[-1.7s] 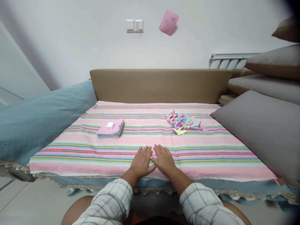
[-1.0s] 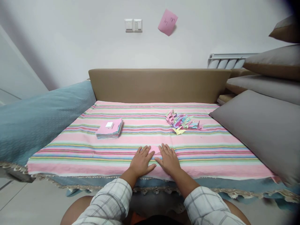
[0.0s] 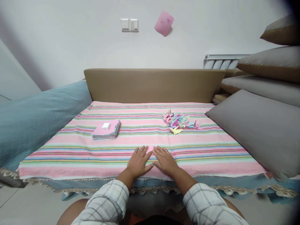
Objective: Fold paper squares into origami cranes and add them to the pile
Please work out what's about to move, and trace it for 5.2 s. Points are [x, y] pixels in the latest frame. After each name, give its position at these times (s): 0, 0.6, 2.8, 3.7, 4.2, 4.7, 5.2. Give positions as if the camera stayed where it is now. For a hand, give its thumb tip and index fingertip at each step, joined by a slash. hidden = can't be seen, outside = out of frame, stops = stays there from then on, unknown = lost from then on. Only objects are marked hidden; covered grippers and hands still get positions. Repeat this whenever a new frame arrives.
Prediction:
left hand: [153, 166]/[153, 152] [147, 167]/[145, 153] [161, 157]/[167, 152] [148, 152]/[146, 154] [147, 151]/[145, 154] [148, 152]/[151, 152] [148, 152]/[152, 151]

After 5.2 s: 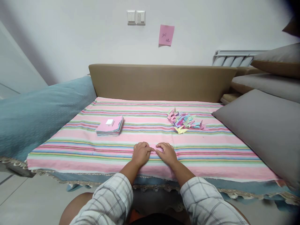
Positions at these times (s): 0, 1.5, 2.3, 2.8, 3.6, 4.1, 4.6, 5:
left hand: [151, 150]/[155, 149] [154, 159]/[157, 153] [151, 156]/[155, 152] [149, 154]/[154, 153] [153, 154]/[152, 155] [152, 152]/[152, 154] stops
right hand: [157, 150]/[156, 147] [159, 148]/[157, 147] [162, 151]/[158, 149] [159, 155]/[155, 151] [158, 153]/[157, 154] [158, 151]/[157, 153] [158, 151]/[156, 149] [160, 150]/[156, 148]

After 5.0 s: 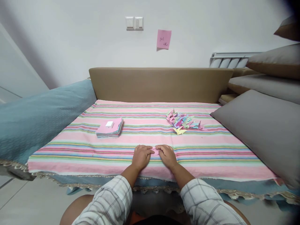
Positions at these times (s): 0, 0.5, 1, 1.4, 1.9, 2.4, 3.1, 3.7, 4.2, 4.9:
left hand: [150, 153]/[155, 153] [150, 154]/[156, 153] [149, 155]/[154, 155] [148, 156]/[153, 155] [152, 157]/[153, 155] [151, 153]/[152, 153] [152, 154]/[153, 153] [149, 146]/[149, 145] [151, 150]/[152, 150] [151, 151]/[154, 148]
right hand: [160, 151]/[155, 149] [158, 152]/[155, 149] [158, 152]/[155, 150] [158, 152]/[153, 149] [158, 152]/[153, 149] [155, 156]/[153, 152] [156, 154]/[153, 151] [161, 152]/[161, 143] [157, 153]/[153, 150] [157, 153]/[152, 149]

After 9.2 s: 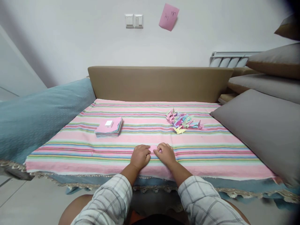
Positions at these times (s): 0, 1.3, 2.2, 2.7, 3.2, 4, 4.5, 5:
left hand: [148, 154]/[151, 154] [149, 155]/[153, 154] [151, 158]/[155, 154] [147, 155]/[151, 152] [152, 158]/[157, 152] [155, 159]/[153, 148] [151, 158]/[154, 148] [148, 154]/[153, 151]
right hand: [155, 150]/[158, 152] [157, 150]/[154, 150] [157, 150]/[154, 150] [157, 150]/[154, 150] [162, 147]/[158, 146] [158, 152]/[154, 152] [160, 154]/[155, 151] [159, 155]/[154, 150]

